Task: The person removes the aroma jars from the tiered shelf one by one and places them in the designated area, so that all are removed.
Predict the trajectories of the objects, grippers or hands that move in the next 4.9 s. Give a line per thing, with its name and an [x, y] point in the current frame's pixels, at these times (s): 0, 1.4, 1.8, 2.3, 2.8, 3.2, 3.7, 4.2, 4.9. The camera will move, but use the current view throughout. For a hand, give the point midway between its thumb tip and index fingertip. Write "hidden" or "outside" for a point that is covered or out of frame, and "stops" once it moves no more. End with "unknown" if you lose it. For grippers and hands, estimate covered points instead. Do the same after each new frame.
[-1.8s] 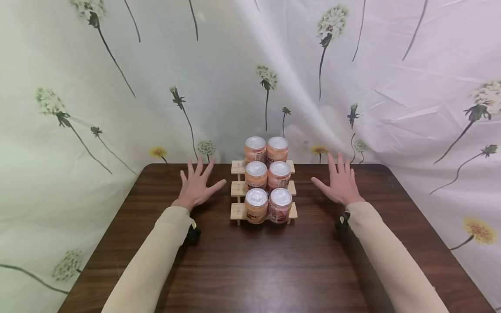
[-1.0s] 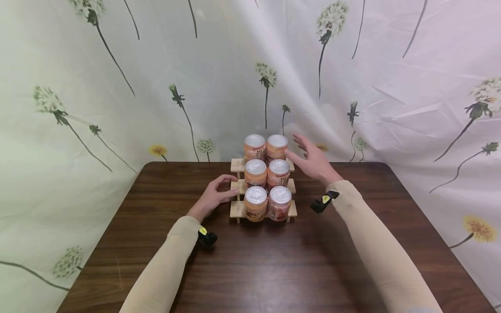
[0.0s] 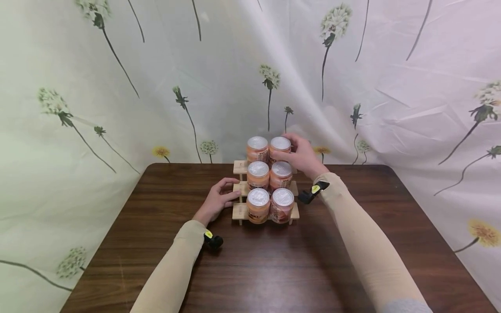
orange jar with silver lid: [280, 149] [318, 158] [321, 166] [314, 177] [312, 181] [312, 183] stops
right hand: [266, 145] [304, 150] [307, 158] [302, 168] [300, 174] [300, 175] [302, 171] [291, 148] [259, 142]

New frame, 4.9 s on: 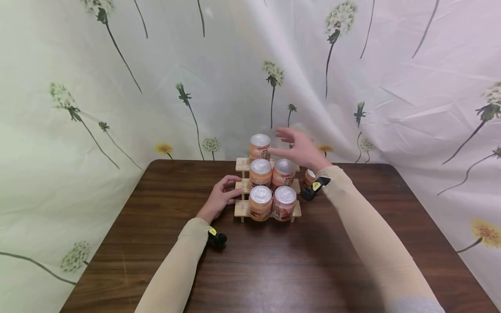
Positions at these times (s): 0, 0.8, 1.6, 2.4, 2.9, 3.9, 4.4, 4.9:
peach-colored jar with silver lid: [260, 146] [261, 145] [267, 144] [301, 140] [318, 150] [343, 162] [341, 171] [337, 179]
right hand: [262, 140] [247, 143] [255, 139] [288, 130] [305, 139] [332, 152] [329, 162] [326, 170]

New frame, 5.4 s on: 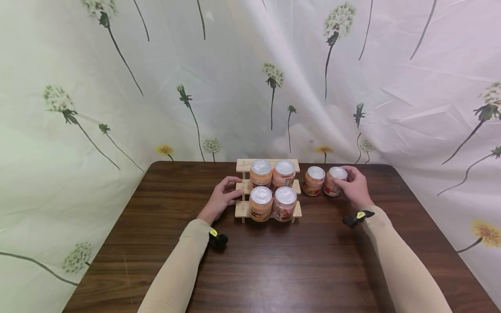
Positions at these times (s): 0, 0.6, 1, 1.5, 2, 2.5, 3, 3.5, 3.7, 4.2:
peach-colored jar with silver lid: [283, 174] [283, 174] [283, 174] [283, 174] [283, 174] [284, 174] [286, 174] [292, 173] [298, 173] [315, 172]
right hand: [325, 173] [326, 174] [329, 169] [309, 156] [275, 166] [270, 170] [271, 169] [278, 168] [284, 166] [302, 162]

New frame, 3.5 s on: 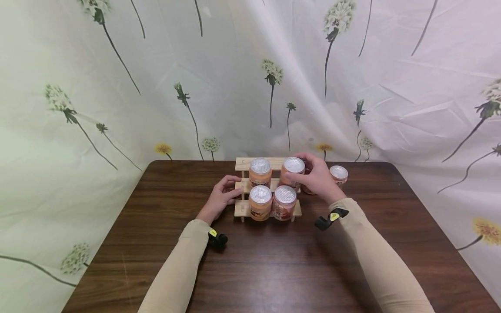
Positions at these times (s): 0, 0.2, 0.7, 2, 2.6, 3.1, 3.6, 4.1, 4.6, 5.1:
peach-colored jar with silver lid: [292, 171] [298, 172] [315, 170] [326, 185] [320, 194] [317, 196] stops
right hand: [278, 166] [284, 164] [302, 160] [313, 177] [307, 187] [305, 189] [305, 191] [306, 190] [310, 177] [284, 167]

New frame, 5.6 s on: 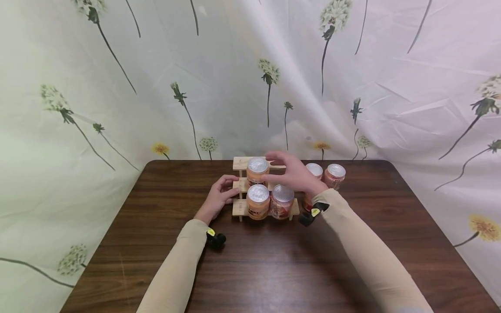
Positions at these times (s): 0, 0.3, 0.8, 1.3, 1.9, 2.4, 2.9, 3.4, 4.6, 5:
orange jar with silver lid: [258, 170] [258, 170] [258, 170] [259, 171] [269, 166] [292, 160] [312, 161] [333, 166] [343, 192] [340, 196]
right hand: [253, 167] [248, 167] [246, 167] [245, 169] [256, 160] [279, 151] [298, 151] [319, 156] [332, 184] [330, 188]

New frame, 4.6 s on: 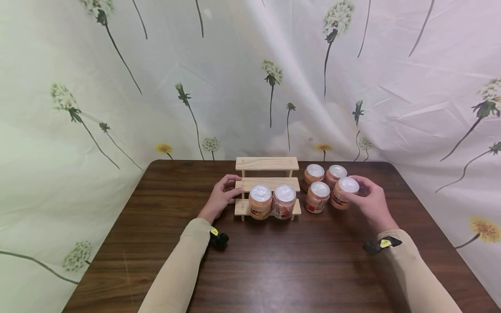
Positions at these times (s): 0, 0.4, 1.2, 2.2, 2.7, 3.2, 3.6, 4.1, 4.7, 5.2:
pink jar with silver lid: [283, 202] [283, 202] [283, 202] [283, 202] [283, 202] [283, 202] [284, 201] [285, 202] [290, 208] [305, 209]
right hand: [334, 185] [332, 189] [330, 191] [332, 181] [315, 179] [285, 190] [272, 196] [271, 195] [278, 201] [295, 201]

